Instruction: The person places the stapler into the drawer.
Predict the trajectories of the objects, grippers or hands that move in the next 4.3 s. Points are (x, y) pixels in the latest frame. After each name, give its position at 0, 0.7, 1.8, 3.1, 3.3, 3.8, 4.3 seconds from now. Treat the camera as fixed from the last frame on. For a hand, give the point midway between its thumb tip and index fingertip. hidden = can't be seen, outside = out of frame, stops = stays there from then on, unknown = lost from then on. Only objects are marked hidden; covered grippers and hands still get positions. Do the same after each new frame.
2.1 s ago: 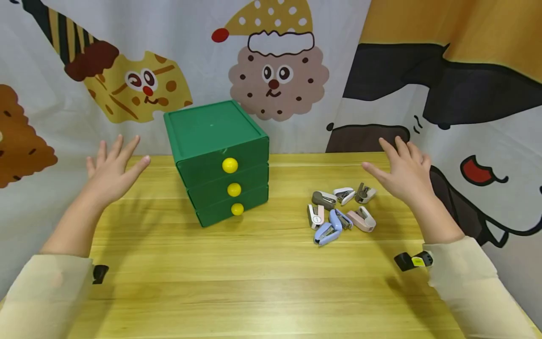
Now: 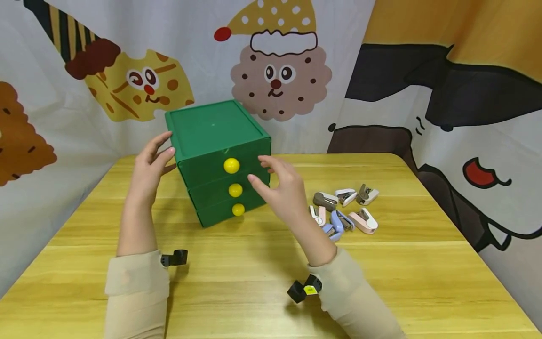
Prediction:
green drawer with yellow knob: (229, 164) (229, 164) (239, 183) (241, 187) stops
right hand: (255, 167) (233, 168) (244, 190) (314, 177) (334, 169) (360, 170) (368, 184)

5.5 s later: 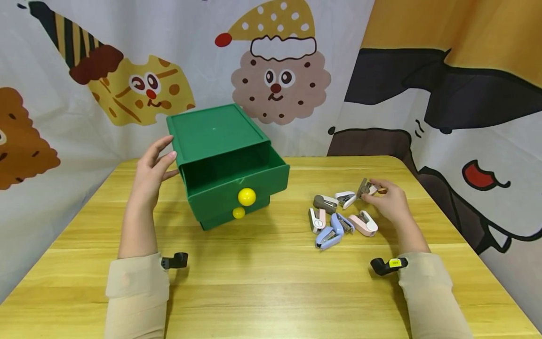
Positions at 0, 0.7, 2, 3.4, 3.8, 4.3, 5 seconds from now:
gray and white stapler: (367, 189) (360, 170) (291, 150) (266, 166) stops
right hand: (369, 187) (363, 169) (291, 151) (301, 156) (320, 165) (339, 173) (346, 190)

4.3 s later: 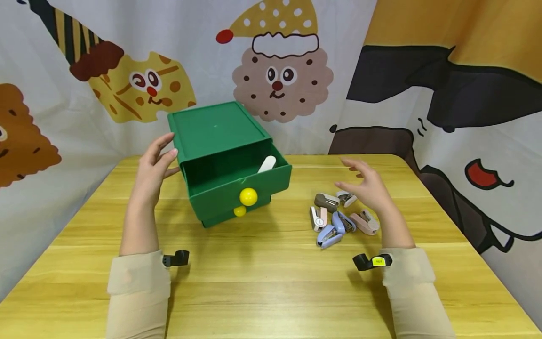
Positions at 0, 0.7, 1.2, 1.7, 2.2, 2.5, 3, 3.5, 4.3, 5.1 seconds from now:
white stapler: (346, 199) (346, 199) (348, 197) (348, 189) (344, 177) (341, 170) (326, 163) (290, 158) (243, 158) (239, 176)
right hand: (340, 171) (347, 189) (348, 196) (349, 189) (344, 177) (341, 170) (325, 163) (289, 159) (239, 159) (284, 163)

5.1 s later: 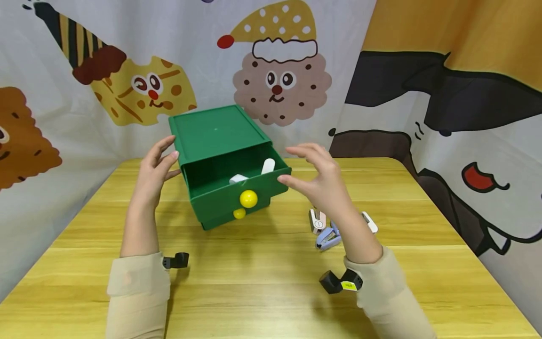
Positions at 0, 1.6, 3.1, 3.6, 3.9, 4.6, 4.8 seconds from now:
gray and white stapler: (325, 204) (325, 204) (329, 193) (328, 180) (328, 172) (304, 169) (292, 169)
right hand: (284, 165) (329, 195) (329, 193) (329, 180) (329, 171) (303, 165) (292, 164)

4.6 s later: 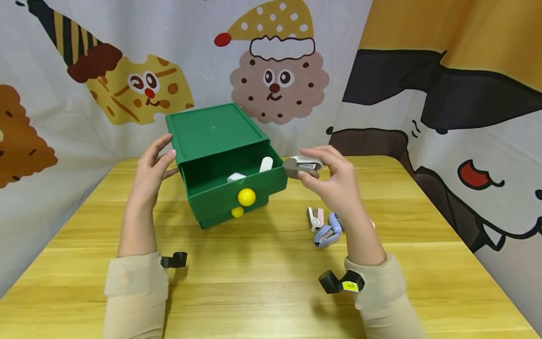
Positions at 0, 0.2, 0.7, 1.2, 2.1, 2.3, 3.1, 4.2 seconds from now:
green drawer with yellow knob: (240, 190) (240, 190) (240, 190) (240, 190) (240, 190) (240, 190) (240, 191) (229, 166)
gray and white stapler: (302, 167) (290, 166) (243, 166) (213, 169) (209, 184) (209, 184) (209, 184) hidden
right hand: (301, 163) (290, 163) (243, 165) (208, 168) (235, 177) (245, 183) (244, 200) (229, 167)

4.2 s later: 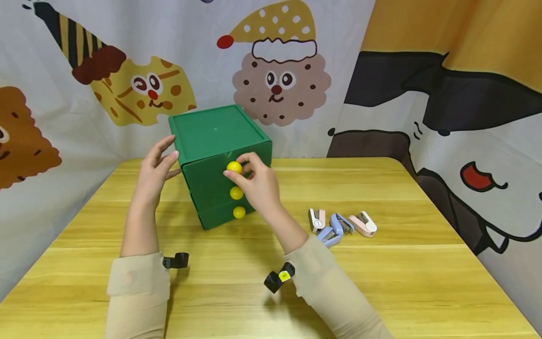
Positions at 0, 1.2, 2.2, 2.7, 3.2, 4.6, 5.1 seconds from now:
green drawer with yellow knob: (233, 191) (234, 191) (240, 203) (246, 212) (246, 217) stops
right hand: (231, 168) (236, 191) (243, 208) (249, 221) (252, 226) (312, 207) (316, 214)

